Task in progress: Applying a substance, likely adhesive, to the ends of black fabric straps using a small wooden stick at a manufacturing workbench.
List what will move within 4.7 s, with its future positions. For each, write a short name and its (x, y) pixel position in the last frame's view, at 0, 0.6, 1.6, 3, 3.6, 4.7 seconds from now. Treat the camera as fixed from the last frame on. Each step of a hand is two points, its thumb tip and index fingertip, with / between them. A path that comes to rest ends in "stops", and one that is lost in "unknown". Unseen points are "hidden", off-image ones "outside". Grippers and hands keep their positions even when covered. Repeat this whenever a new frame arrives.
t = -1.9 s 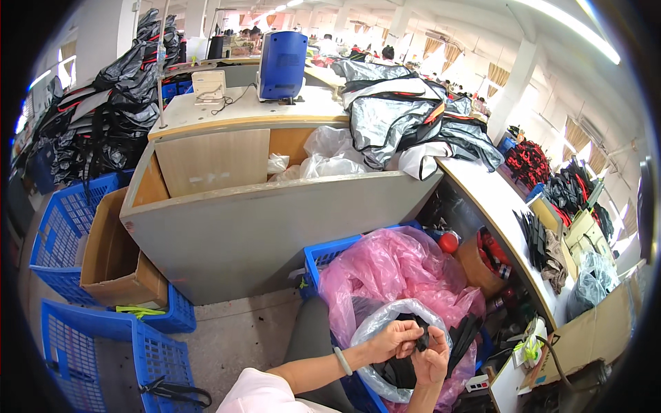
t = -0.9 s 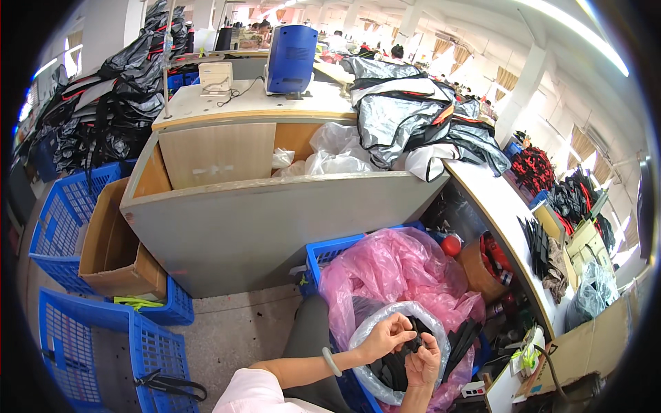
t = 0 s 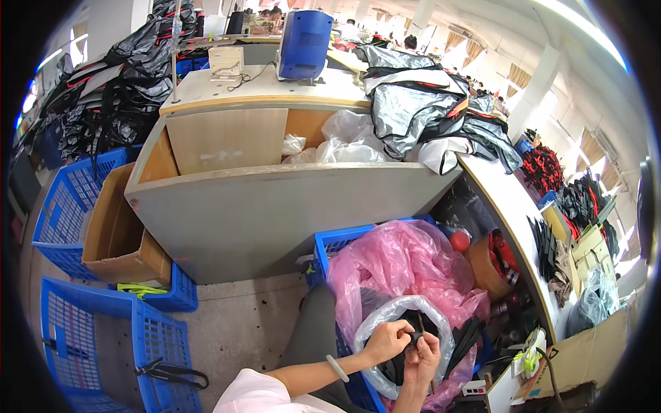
black fabric strap: (415, 339) (418, 339) (415, 340) (402, 347) (401, 355) (399, 344)
left hand: (410, 334)/(413, 329) (410, 339)/(422, 332) (406, 342)/(418, 336) (392, 343)/(404, 345) (391, 351)/(410, 349) (409, 328)/(407, 334)
right hand: (424, 341)/(429, 337) (425, 338)/(431, 335) (429, 341)/(429, 344) (417, 351)/(406, 348) (416, 356)/(408, 346) (399, 352)/(393, 349)

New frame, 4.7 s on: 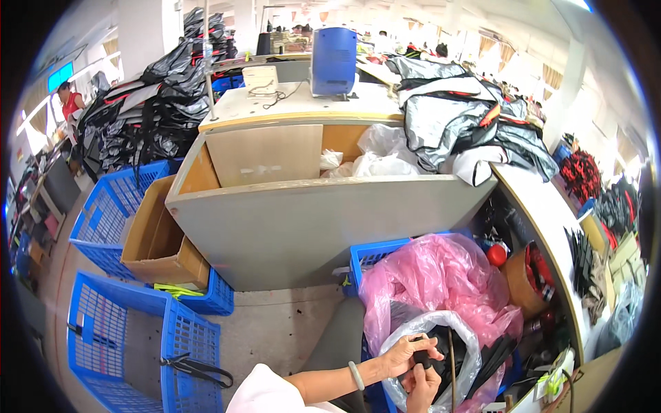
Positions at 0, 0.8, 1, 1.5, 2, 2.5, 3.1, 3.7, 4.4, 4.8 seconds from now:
wooden stick: (453, 368) (453, 368) (453, 368) (453, 368) (453, 368) (453, 368) (454, 364) (414, 347) (409, 347) (414, 350)
black fabric strap: (421, 357) (416, 335) (414, 337) (411, 341) (412, 344) (407, 344) (412, 334) (398, 294) (382, 293) (388, 292)
left hand: (432, 342)/(431, 348) (425, 310)/(417, 324) (427, 320)/(418, 332) (422, 329)/(415, 338) (421, 330)/(413, 339) (418, 329)/(414, 344) (423, 310)/(417, 324) (406, 276)/(404, 290) (385, 264)/(384, 280) (399, 266)/(393, 286)
right hand: (421, 366)/(416, 363) (415, 342)/(411, 347) (411, 346)/(411, 345) (407, 353)/(407, 353) (402, 356)/(406, 352) (390, 356)/(391, 352) (451, 385)/(454, 386) (431, 387)/(438, 373) (425, 397)/(432, 382) (429, 397)/(436, 382)

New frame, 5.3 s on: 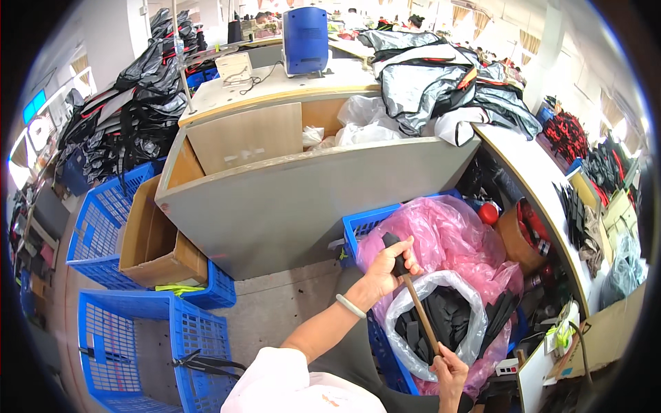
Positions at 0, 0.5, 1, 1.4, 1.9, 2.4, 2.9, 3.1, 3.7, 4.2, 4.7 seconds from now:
wooden stick: (419, 309) (416, 296) (407, 293) (413, 314) (416, 312) (448, 311) (457, 329) stops
black fabric strap: (396, 255) (401, 258) (412, 259) (405, 257) (404, 245) (412, 291) (421, 308) (416, 301) (393, 317) (408, 323) hidden
left hand: (411, 239)/(406, 256) (422, 249)/(421, 269) (428, 268)/(420, 282) (420, 264)/(414, 275) (411, 238)/(426, 253) (405, 286)/(413, 281) (428, 302)/(435, 307) (426, 297)/(433, 308) (406, 318)/(408, 325) (413, 327)/(411, 324) (418, 331)/(432, 323)
right hand: (437, 358)/(443, 343) (432, 332)/(429, 324) (414, 330)/(410, 320) (428, 349)/(429, 340) (437, 353)/(441, 344) (449, 315)/(447, 308) (438, 323)/(436, 321) (476, 338)/(472, 338) (426, 310)/(429, 308) (423, 312)/(433, 302) (446, 310)/(448, 311)

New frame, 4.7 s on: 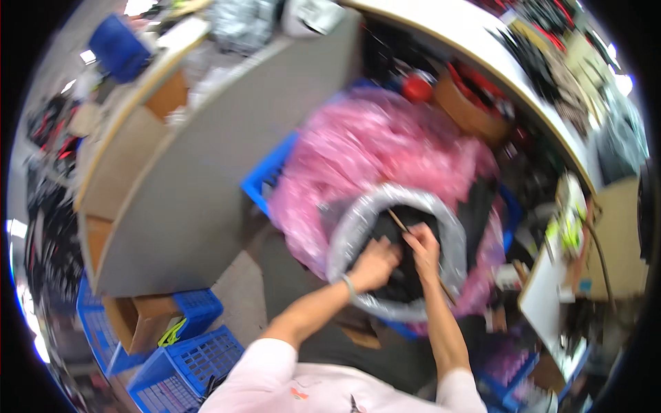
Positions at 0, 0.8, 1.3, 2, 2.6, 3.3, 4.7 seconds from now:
black fabric strap: hidden (511, 294) (409, 272) (387, 275) (350, 266) (336, 281) (345, 302)
left hand: (391, 269)/(404, 254) (404, 267)/(412, 254) (419, 288)/(416, 295) (387, 265)/(389, 274) (372, 247)/(375, 257) (368, 253)/(369, 252) (359, 274)/(371, 275)
right hand: (411, 238)/(415, 237) (608, 298)/(608, 298) (432, 255)/(437, 242) (398, 298)/(413, 290) (402, 310)/(407, 307) (360, 349)/(364, 344) (379, 340)/(384, 346)

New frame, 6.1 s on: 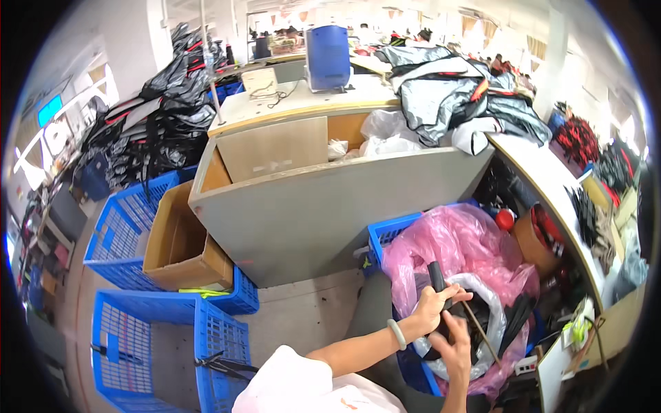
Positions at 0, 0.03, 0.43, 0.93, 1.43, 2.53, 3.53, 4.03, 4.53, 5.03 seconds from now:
black fabric strap: (442, 292) (443, 290) (437, 286) (444, 289) (439, 298) (438, 318) (418, 306) (444, 315) (458, 319) (457, 325)
left hand: (459, 289)/(456, 290) (459, 289)/(456, 290) (453, 276)/(451, 276) (459, 281)/(459, 282) (450, 268)/(453, 275) (438, 332)/(440, 331) (437, 317)/(438, 308) (443, 324)/(440, 318) (455, 327)/(452, 322) (449, 341)/(449, 339)
right hand: (437, 335)/(446, 318) (432, 340)/(443, 317) (430, 324)/(442, 303) (433, 331)/(438, 307) (426, 337)/(438, 316) (459, 322)/(467, 317) (439, 329)/(446, 313) (441, 326)/(446, 318) (465, 319)/(459, 323) (460, 329)/(461, 329)

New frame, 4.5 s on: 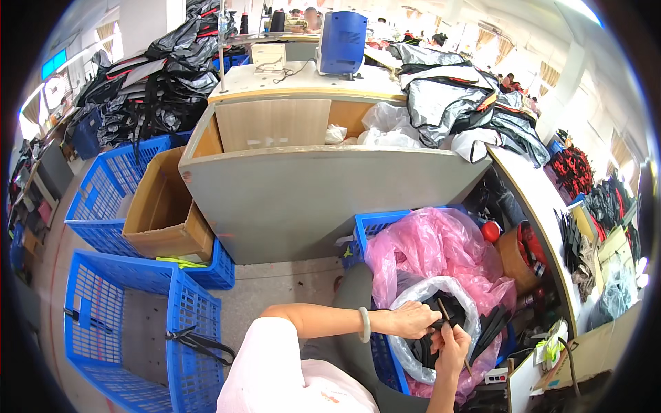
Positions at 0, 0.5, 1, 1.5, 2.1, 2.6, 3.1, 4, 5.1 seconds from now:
black fabric strap: (436, 325) (434, 332) (431, 333) (441, 339) (449, 331) (448, 336) (446, 339) (453, 343) (474, 345)
left hand: (432, 334)/(429, 328) (425, 346)/(424, 344) (429, 343)/(427, 339) (437, 357)/(433, 361) (444, 344)/(437, 345) (444, 349)/(445, 346) (443, 352)/(443, 348) (452, 363)/(445, 370) (475, 357)/(466, 362)
right hand: (444, 326)/(437, 330) (438, 336)/(439, 336) (441, 337)/(440, 337) (449, 338)/(454, 332) (454, 329)/(454, 332) (452, 334)/(453, 334) (450, 337)/(452, 336) (462, 340)/(463, 340) (436, 397)/(448, 388)

